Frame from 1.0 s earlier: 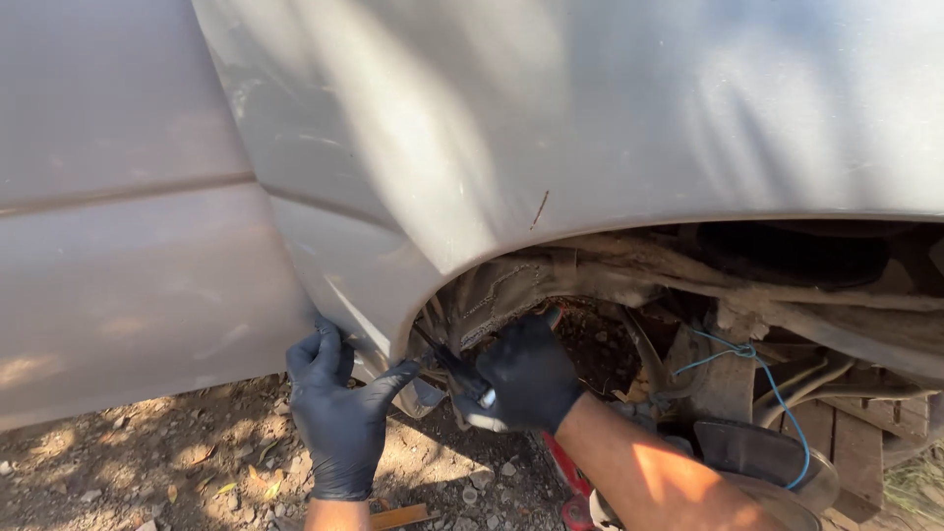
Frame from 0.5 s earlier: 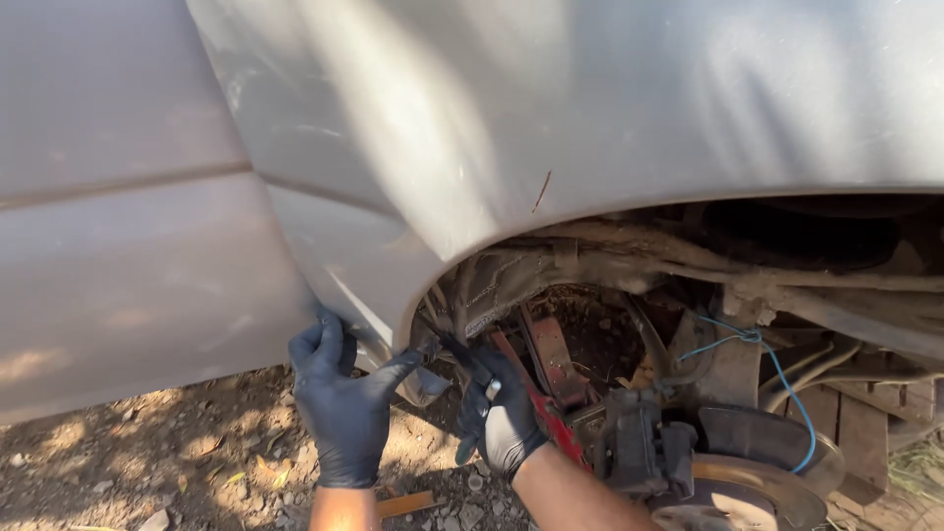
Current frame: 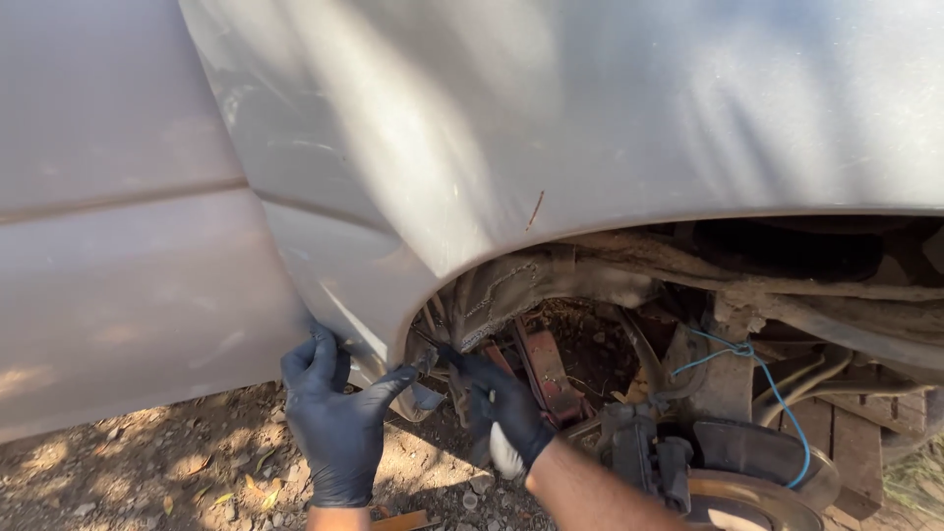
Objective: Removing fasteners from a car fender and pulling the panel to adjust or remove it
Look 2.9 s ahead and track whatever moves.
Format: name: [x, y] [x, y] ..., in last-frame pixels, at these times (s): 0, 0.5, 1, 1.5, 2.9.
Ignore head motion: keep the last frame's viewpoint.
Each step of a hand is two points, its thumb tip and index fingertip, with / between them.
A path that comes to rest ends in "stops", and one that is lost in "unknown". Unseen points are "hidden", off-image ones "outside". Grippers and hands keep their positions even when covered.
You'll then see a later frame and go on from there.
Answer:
right hand: [456, 363]/[440, 342] [459, 376]/[458, 368] [478, 347]/[442, 362] [472, 395]/[457, 365] [455, 368]/[443, 346]

